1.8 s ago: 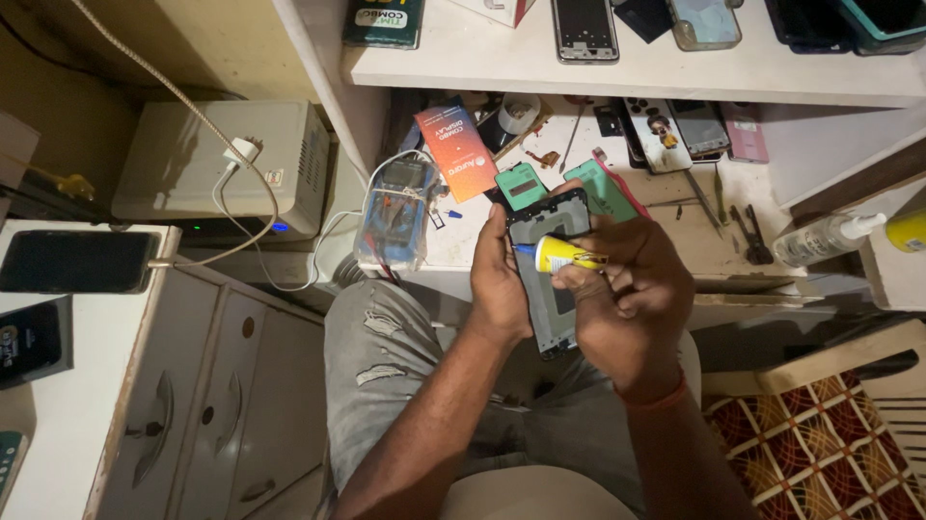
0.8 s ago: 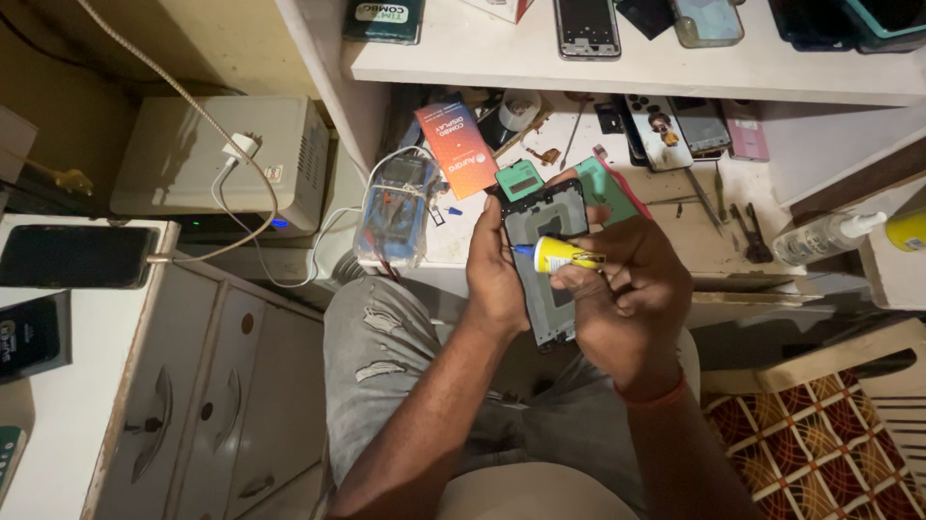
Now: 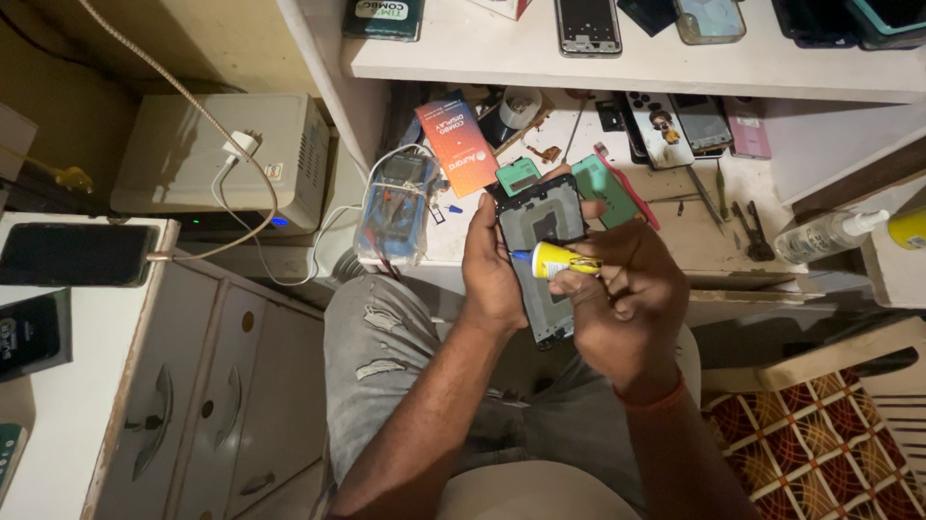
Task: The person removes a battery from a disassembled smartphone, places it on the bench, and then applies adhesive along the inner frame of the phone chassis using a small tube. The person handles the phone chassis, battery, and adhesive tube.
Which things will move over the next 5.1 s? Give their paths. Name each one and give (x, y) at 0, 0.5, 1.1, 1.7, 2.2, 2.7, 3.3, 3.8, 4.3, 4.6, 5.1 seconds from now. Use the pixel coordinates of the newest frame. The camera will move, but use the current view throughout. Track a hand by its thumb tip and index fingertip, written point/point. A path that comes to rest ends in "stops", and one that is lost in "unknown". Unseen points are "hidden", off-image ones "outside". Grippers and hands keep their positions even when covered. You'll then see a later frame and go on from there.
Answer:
black and gray phone chassis: (551, 259) (550, 257) (549, 254) (547, 253) (544, 252) (541, 250) (536, 247) (532, 245) (528, 242) stops
yellow adhesive tube with blue nozzle: (557, 261) (556, 263) (558, 265) (555, 269) (554, 274) (553, 275) (551, 279) (550, 284) stops
left hand: (483, 196)/(561, 172) (480, 196)/(559, 170) (482, 194)/(558, 167) (474, 193)/(554, 163) (465, 195)/(550, 160) (466, 191)/(550, 157) (460, 191)/(541, 156) (455, 189)/(535, 154) (449, 189)/(527, 151) stops
right hand: (564, 265)/(578, 250) (561, 269)/(581, 246) (563, 268)/(582, 251) (564, 272)/(572, 267) (561, 275)/(575, 278) (557, 277)/(566, 272) (561, 280)/(575, 287) (561, 287)/(564, 278) (556, 292)/(567, 279) stops

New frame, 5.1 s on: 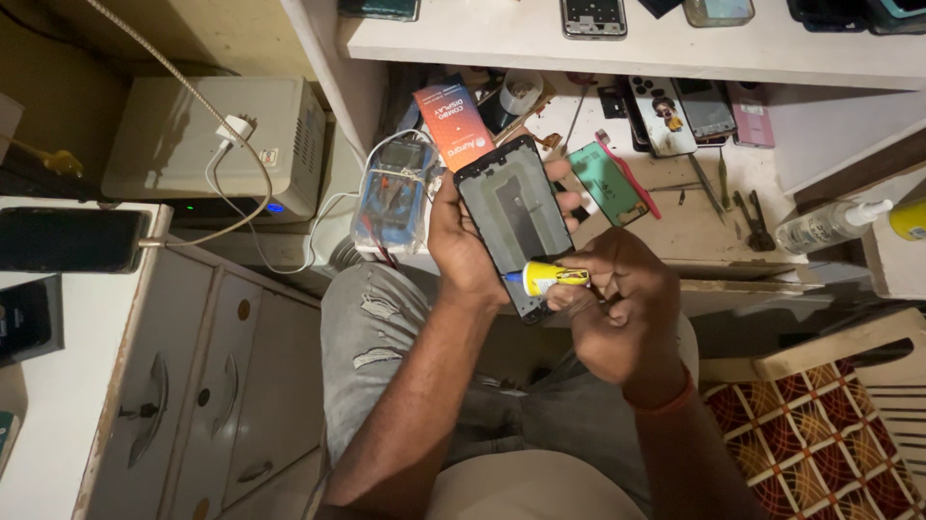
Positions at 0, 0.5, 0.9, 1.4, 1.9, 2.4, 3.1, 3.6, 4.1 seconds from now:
black and gray phone chassis: (522, 227) (519, 227) (522, 227) (521, 225) (515, 221) (509, 221) (506, 218) (501, 213) (494, 210)
yellow adhesive tube with blue nozzle: (547, 277) (545, 283) (545, 280) (546, 283) (544, 286) (544, 290) stops
left hand: (444, 171)/(521, 137) (438, 175)/(516, 137) (445, 174)/(522, 142) (446, 173)/(520, 142) (441, 170)/(516, 139) (433, 171)/(507, 133) (432, 169)/(500, 127) (427, 164)/(496, 124) (421, 165)/(484, 123)
right hand: (553, 282)/(560, 271) (554, 290)/(562, 276) (555, 289)/(566, 274) (554, 287)/(568, 278) (552, 293)/(564, 280) (550, 293)/(563, 285) (551, 291)/(566, 289) (557, 294)/(573, 295) (553, 296)/(571, 297)

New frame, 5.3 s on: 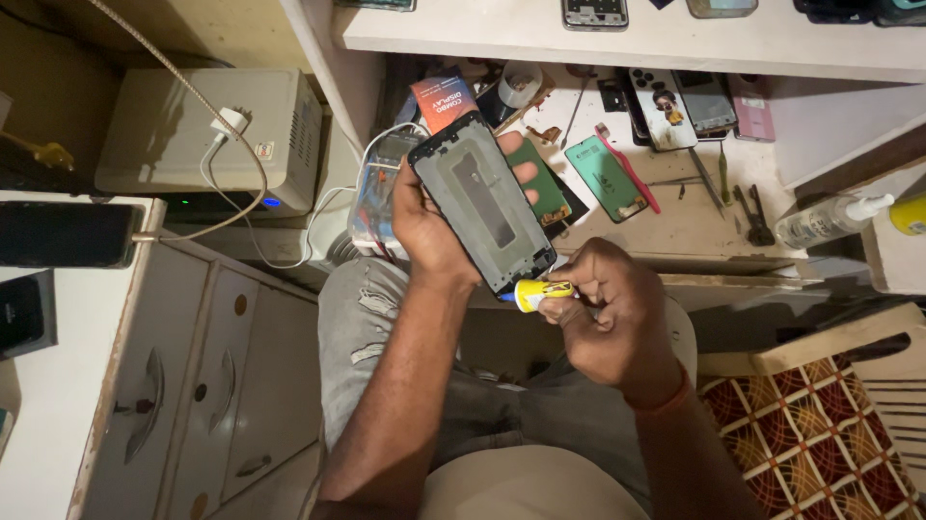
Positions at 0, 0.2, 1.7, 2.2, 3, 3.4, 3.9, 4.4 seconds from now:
black and gray phone chassis: (483, 204) (481, 202) (539, 241) (558, 251) (566, 258) (561, 256) (543, 244) (556, 248)
yellow adhesive tube with blue nozzle: (537, 295) (537, 295) (618, 246) (570, 240) (572, 245) (588, 249) (566, 266) (567, 269)
left hand: (406, 159)/(481, 126) (406, 157)/(479, 123) (476, 177)/(554, 150) (496, 183)/(573, 171) (512, 188)/(588, 173) (506, 187)/(584, 172) (482, 174)/(564, 167) (494, 181)/(571, 159)
right hand: (551, 297)/(560, 292) (551, 296)/(560, 292) (625, 260)/(657, 246) (575, 245)/(595, 233) (579, 239)/(595, 239) (597, 249)/(607, 248) (568, 271)/(593, 261) (581, 265)/(591, 263)

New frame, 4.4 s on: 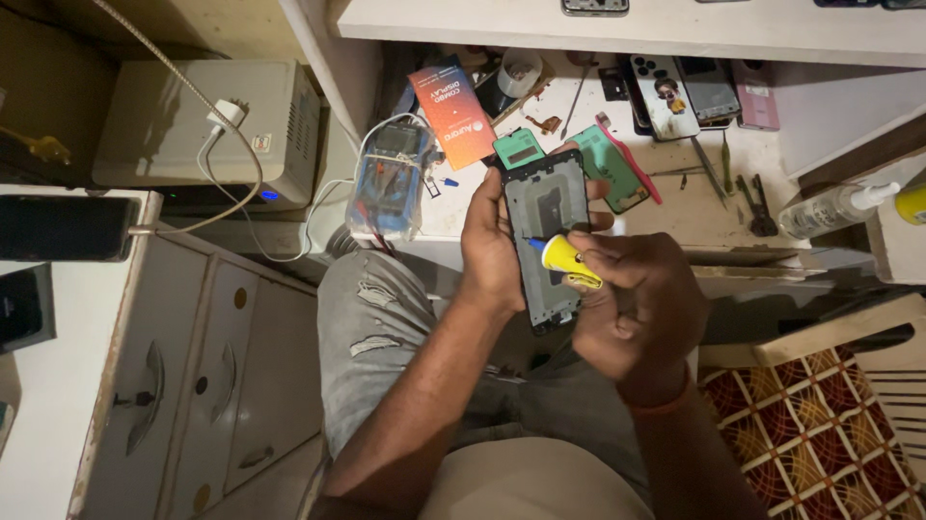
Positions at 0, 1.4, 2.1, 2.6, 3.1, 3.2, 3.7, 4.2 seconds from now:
black and gray phone chassis: (556, 240) (536, 227) (525, 223) (516, 221) (516, 221) (516, 220) (532, 227) (555, 245)
yellow adhesive tube with blue nozzle: (566, 260) (558, 277) (598, 285) (562, 290) (564, 289) (594, 282) (739, 223) (633, 222)
left hand: (493, 171)/(571, 149) (470, 162)/(546, 135) (464, 165)/(535, 138) (446, 161)/(521, 139) (448, 163)/(524, 141) (449, 163)/(524, 140) (468, 167)/(544, 142) (498, 179)/(576, 171)
right hand: (580, 257)/(590, 254) (573, 281)/(584, 277) (604, 289)/(631, 270) (572, 297)/(587, 284) (584, 292)/(594, 283) (594, 289)/(610, 277) (765, 226)/(784, 219) (637, 224)/(661, 212)

